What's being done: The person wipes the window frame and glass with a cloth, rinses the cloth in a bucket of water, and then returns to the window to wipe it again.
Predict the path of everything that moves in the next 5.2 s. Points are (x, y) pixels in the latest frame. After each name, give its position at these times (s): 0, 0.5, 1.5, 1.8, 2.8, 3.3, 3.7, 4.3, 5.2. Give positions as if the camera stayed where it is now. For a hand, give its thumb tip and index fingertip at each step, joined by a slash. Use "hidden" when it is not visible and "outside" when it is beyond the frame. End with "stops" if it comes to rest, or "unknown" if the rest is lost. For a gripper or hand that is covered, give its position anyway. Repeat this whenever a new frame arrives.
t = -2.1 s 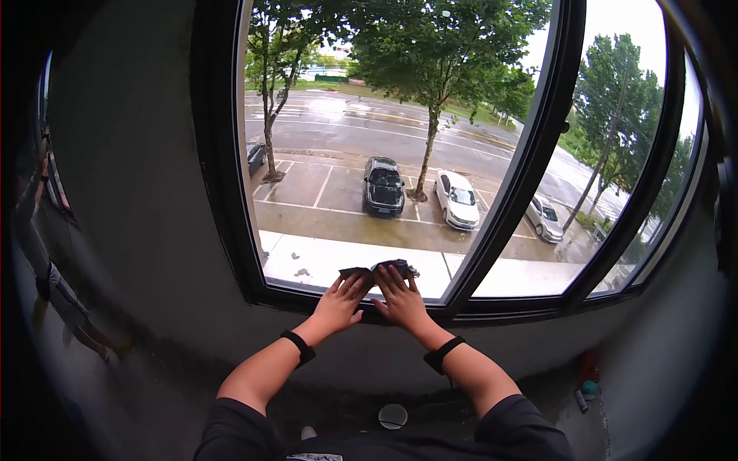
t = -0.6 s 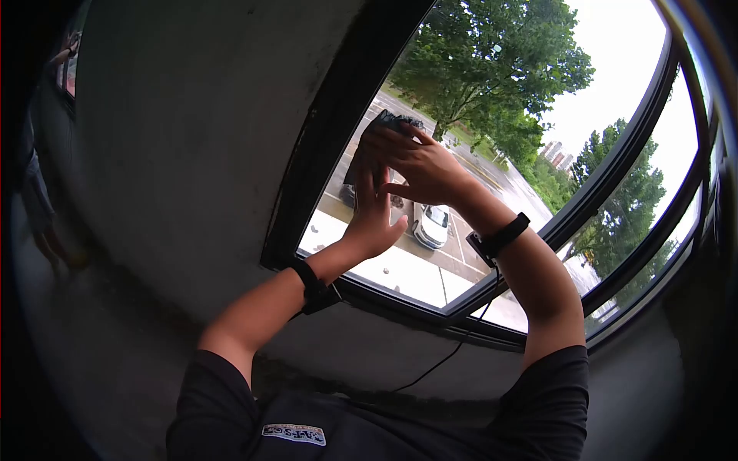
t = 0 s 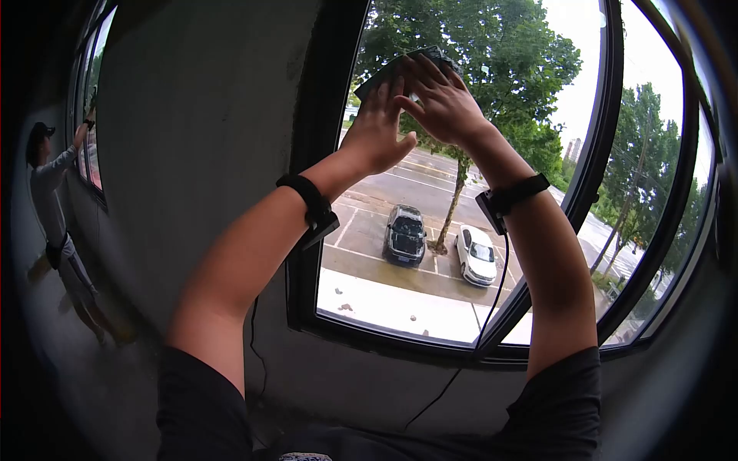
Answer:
dark blue-grey cloth: (404, 69) (430, 32) (407, 46) (387, 95) (442, 147) (470, 86) hidden hidden (415, 250)
left hand: (410, 134)/(399, 77) (435, 74)/(420, 27) (412, 87)/(394, 46) (390, 147)/(375, 104) (443, 164)/(443, 135) (475, 92)/(478, 55) (473, 73)/(469, 44) (459, 106)/(456, 80) (414, 252)/(430, 224)
right hand: (396, 102)/(402, 62) (425, 58)/(432, 22) (405, 72)/(405, 39) (387, 132)/(382, 94) (457, 172)/(452, 141) (470, 108)/(478, 76) (477, 70)/(488, 45) (466, 95)/(485, 67) (428, 247)/(434, 214)

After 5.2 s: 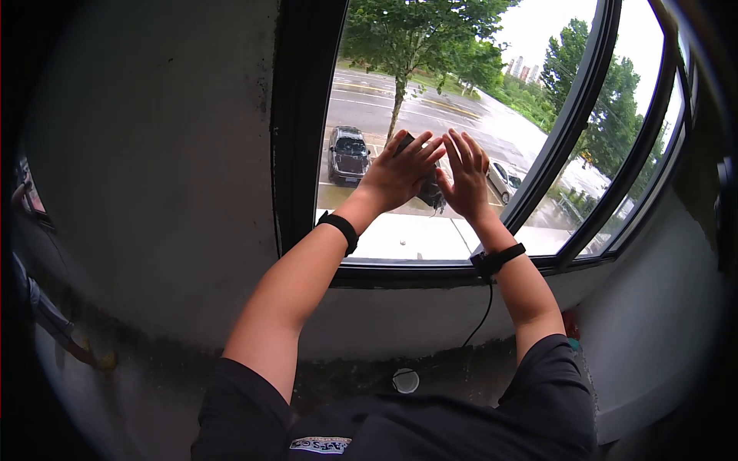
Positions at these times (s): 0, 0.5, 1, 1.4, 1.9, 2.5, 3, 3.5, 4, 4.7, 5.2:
dark blue-grey cloth: (427, 175) (462, 38) outside (548, 28) (529, 22) (493, 78) (489, 21) outside outside (382, 134) (355, 257)
left hand: (423, 177)/(443, 147) (475, 64)/(492, 31) (523, 2)/outside (547, 23)/outside (529, 34)/outside (485, 84)/(493, 46) (486, 26)/outside outside outside (366, 142)/(358, 104) (349, 256)/(341, 241)
right hand: (438, 171)/(446, 135) (457, 98)/(466, 54) (500, 60)/(526, 31) (526, 61)/(547, 39) (515, 53)/(543, 28) (478, 116)/(496, 76) (473, 53)/(491, 6) outside (438, 2)/outside (367, 183)/(370, 139) (360, 282)/(345, 261)

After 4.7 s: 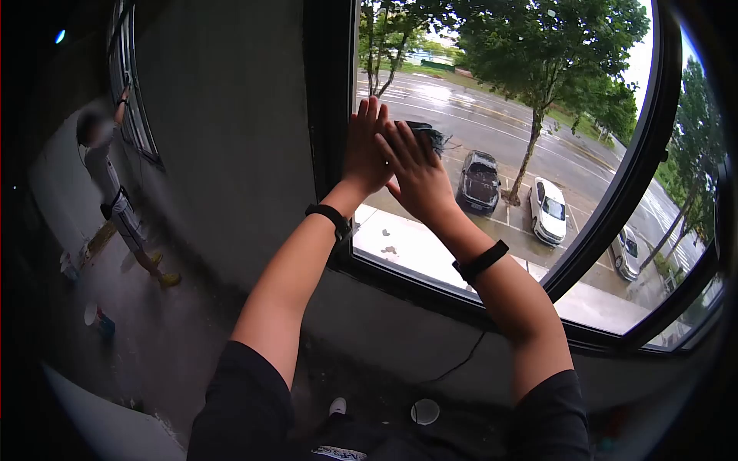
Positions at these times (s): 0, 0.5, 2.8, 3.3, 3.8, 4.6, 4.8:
dark blue-grey cloth: (406, 135) (389, 260) hidden hidden hidden (474, 252) (462, 281)
left hand: (397, 143)/(381, 104) (389, 259)/(378, 238) unknown
right hand: (388, 181)/(380, 135) (388, 285)/(376, 259) unknown

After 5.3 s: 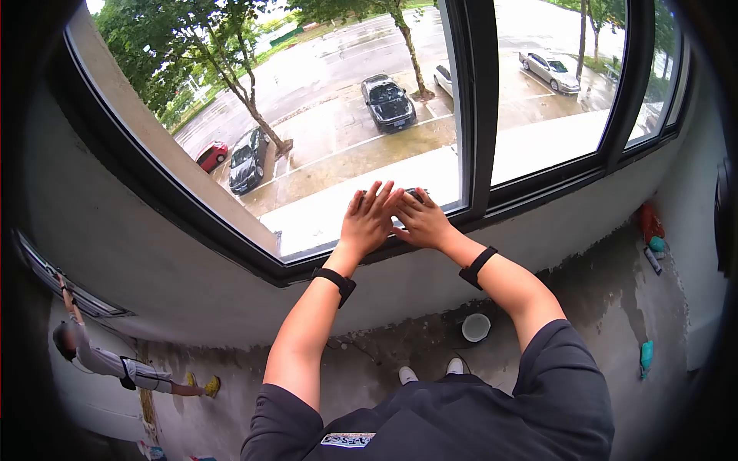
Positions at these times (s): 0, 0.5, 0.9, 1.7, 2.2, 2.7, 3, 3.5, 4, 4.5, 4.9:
dark blue-grey cloth: (394, 198) (350, 22) (374, 68) (408, 144) (384, 145) (364, 267) (409, 335) (462, 365) (502, 370) (488, 338) (480, 333)
left hand: (384, 212)/(399, 188) (350, 42)/outside outside (399, 164)/(413, 132) (361, 179)/(371, 147) (362, 276)/(359, 256) (400, 338)/(402, 331) (453, 372)/(448, 368) (468, 395)/(457, 396) (461, 389)/(455, 391) (455, 390)/(455, 387)
right hand: (393, 227)/(386, 200) (342, 78)/(334, 19) outside (410, 172)/(400, 142) (403, 149)/(377, 131) (380, 263)/(368, 254) (418, 348)/(408, 331) (473, 372)/(469, 360) (515, 371)/(510, 366) (494, 343)/(494, 343) (488, 341)/(485, 339)

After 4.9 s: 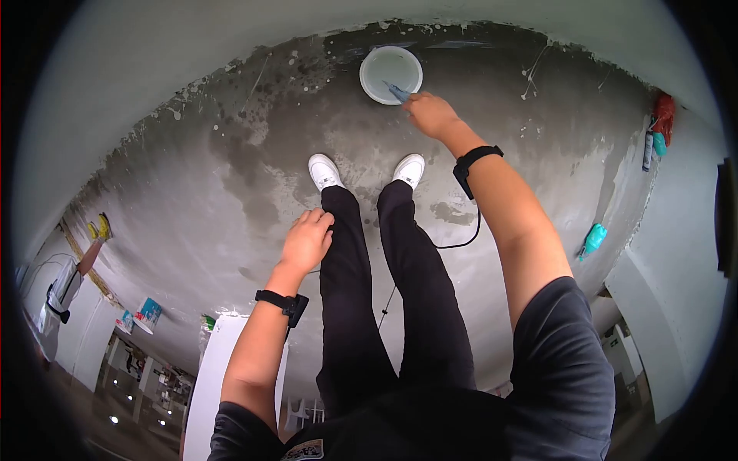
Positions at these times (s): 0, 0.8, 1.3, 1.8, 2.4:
dark blue-grey cloth: (399, 93) (392, 73) (392, 73) (443, 125) (516, 307)
small white plastic bucket: (391, 75) (391, 75) (391, 74) (440, 115) (523, 286)
left hand: (328, 233)/(327, 226) (347, 214)/(348, 204) (339, 221)/(339, 213) (272, 280)/(264, 287) (215, 346)/(207, 347)
right hand: (414, 117)/(408, 108) (377, 105)/(380, 98) (398, 84)/(402, 84) (448, 139)/(453, 133) (520, 308)/(522, 299)

